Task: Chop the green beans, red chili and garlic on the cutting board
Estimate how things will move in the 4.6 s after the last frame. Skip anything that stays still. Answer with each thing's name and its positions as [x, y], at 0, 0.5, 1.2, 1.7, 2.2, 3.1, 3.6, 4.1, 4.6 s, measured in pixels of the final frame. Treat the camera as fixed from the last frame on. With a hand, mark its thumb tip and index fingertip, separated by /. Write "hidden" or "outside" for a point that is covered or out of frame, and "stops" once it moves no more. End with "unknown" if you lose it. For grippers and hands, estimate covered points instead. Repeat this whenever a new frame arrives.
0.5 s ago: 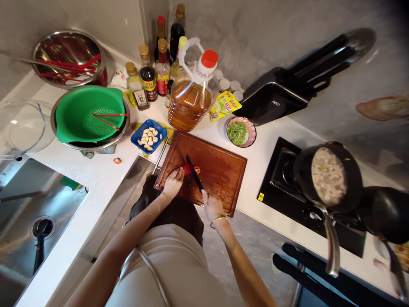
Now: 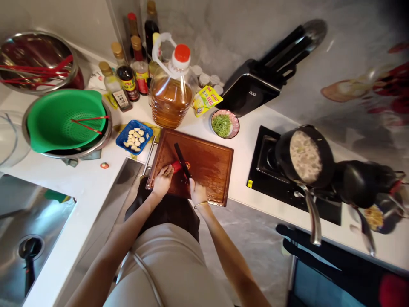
black kitchen knife: [183, 164] [181, 170] [179, 164] [178, 168] [181, 164] [183, 161] [182, 175] [181, 161] [180, 172]
right hand: [189, 179]/[189, 185] [188, 184]/[190, 192] [188, 181]/[188, 186] [184, 182]/[187, 187] [190, 179]/[189, 188] [191, 176]/[187, 186] [190, 188]/[191, 196] [188, 177]/[186, 184] [190, 189]/[193, 195]

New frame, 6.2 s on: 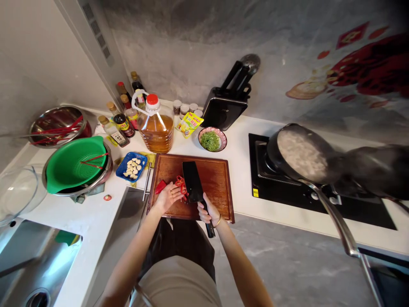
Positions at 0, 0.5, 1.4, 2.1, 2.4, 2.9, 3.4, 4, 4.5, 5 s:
black kitchen knife: [194, 185] [198, 181] [186, 180] [188, 182] [196, 179] [187, 184] [190, 191] [194, 188] stops
left hand: [172, 181]/[181, 186] [180, 197]/[175, 181] [170, 177]/[167, 167] [169, 177]/[170, 177] [173, 177]/[174, 177] [148, 159]/[152, 157] [171, 169]/[173, 166] [175, 168]/[178, 168] [180, 169]/[183, 169] [179, 168]/[182, 168]
right hand: [204, 193]/[202, 207] [207, 193]/[209, 209] [196, 183]/[204, 190] [194, 183]/[204, 189] [200, 184]/[206, 191] [195, 186]/[202, 194] [192, 194]/[202, 202] [196, 192]/[205, 200] stops

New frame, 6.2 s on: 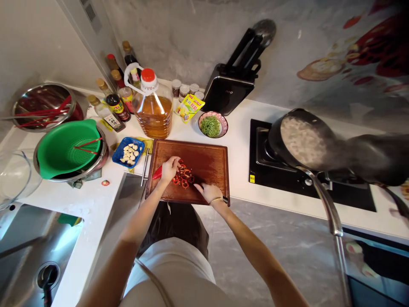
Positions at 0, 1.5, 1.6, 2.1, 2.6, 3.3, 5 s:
black kitchen knife: [192, 177] [192, 175] [188, 170] [192, 167] [191, 173] [194, 176] [202, 180]
left hand: [178, 159]/[180, 159] [175, 149]/[178, 147] [164, 150]/[164, 145] [159, 181]/[159, 172] [183, 154]/[188, 145] [181, 161]/[186, 148] [179, 162]/[182, 149]
right hand: [195, 184]/[202, 188] [197, 181]/[203, 187] [199, 179]/[203, 186] [203, 178]/[206, 187] [196, 178]/[200, 185] [198, 182]/[202, 187] [212, 190]/[213, 194]

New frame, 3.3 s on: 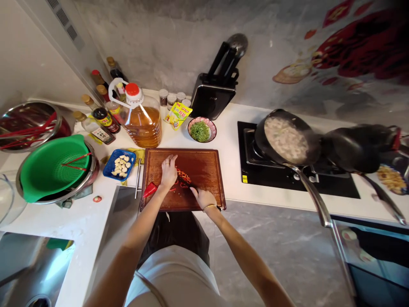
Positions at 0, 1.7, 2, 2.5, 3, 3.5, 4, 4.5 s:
black kitchen knife: [187, 182] [194, 185] [191, 178] [190, 181] [190, 172] [187, 166] [178, 175] [181, 172]
red chili pepper: [150, 189] [150, 189] [150, 189] [150, 189] [150, 189] [150, 189] [149, 187] [166, 182]
left hand: [172, 168]/[176, 155] [170, 170]/[172, 157] [169, 167]/[168, 155] [167, 173]/[168, 164] [168, 168]/[169, 156] [166, 161]/[168, 150] [150, 190]/[147, 185] [165, 189]/[165, 184]
right hand: [191, 188]/[196, 192] [205, 195]/[206, 199] [210, 190]/[212, 193] [192, 186]/[198, 189] [193, 174]/[201, 177] [191, 169]/[198, 174] [191, 186]/[190, 198] [188, 186]/[186, 197]

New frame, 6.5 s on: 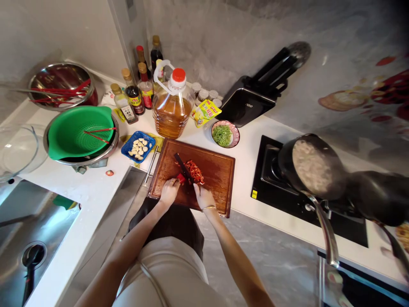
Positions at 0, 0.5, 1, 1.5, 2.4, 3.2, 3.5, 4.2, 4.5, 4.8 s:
red chili pepper: [181, 178] [180, 176] [184, 176] [183, 179] [178, 179] [177, 180] [178, 180] [180, 180] [172, 176] [107, 172]
left hand: [177, 184]/[179, 180] [178, 183]/[181, 179] [181, 182]/[183, 181] [180, 182]/[185, 180] [177, 182]/[178, 178] [176, 182]/[175, 178] [177, 182]/[177, 179] [178, 181]/[178, 178] [170, 176]/[168, 173] [110, 172]/[107, 171]
right hand: [194, 185]/[194, 189] [192, 187]/[194, 194] [195, 187]/[195, 193] [193, 185]/[193, 194] [191, 189]/[192, 197] [187, 191]/[190, 196] [187, 192]/[190, 197] [186, 183]/[188, 191] stops

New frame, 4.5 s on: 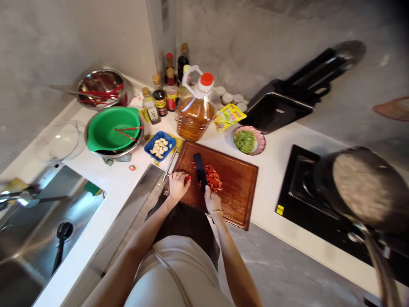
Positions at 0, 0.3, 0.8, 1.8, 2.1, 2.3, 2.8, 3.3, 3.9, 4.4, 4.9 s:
black kitchen knife: [201, 171] [197, 172] [204, 174] [214, 179] [217, 179] [218, 181] [219, 179] [221, 170] [219, 185] stops
red chili pepper: [189, 178] [129, 168] [125, 172] stops
left hand: [186, 178]/[185, 175] [132, 168]/[130, 167] [180, 175]/[180, 169] [193, 174]/[190, 175] [196, 176]/[191, 177] [197, 179]/[193, 180] [199, 175]/[196, 176] [201, 167]/[197, 168] [200, 179]/[196, 180] [196, 181]/[192, 182] [197, 182]/[192, 183]
right hand: [206, 187]/[203, 196] [205, 189]/[204, 194] [216, 189]/[216, 197] [220, 181]/[227, 187] [224, 185]/[231, 191] [224, 187]/[230, 192] [226, 182]/[232, 186] [228, 174]/[234, 180] [227, 190]/[233, 197] [224, 187]/[232, 193] [227, 187]/[233, 192]

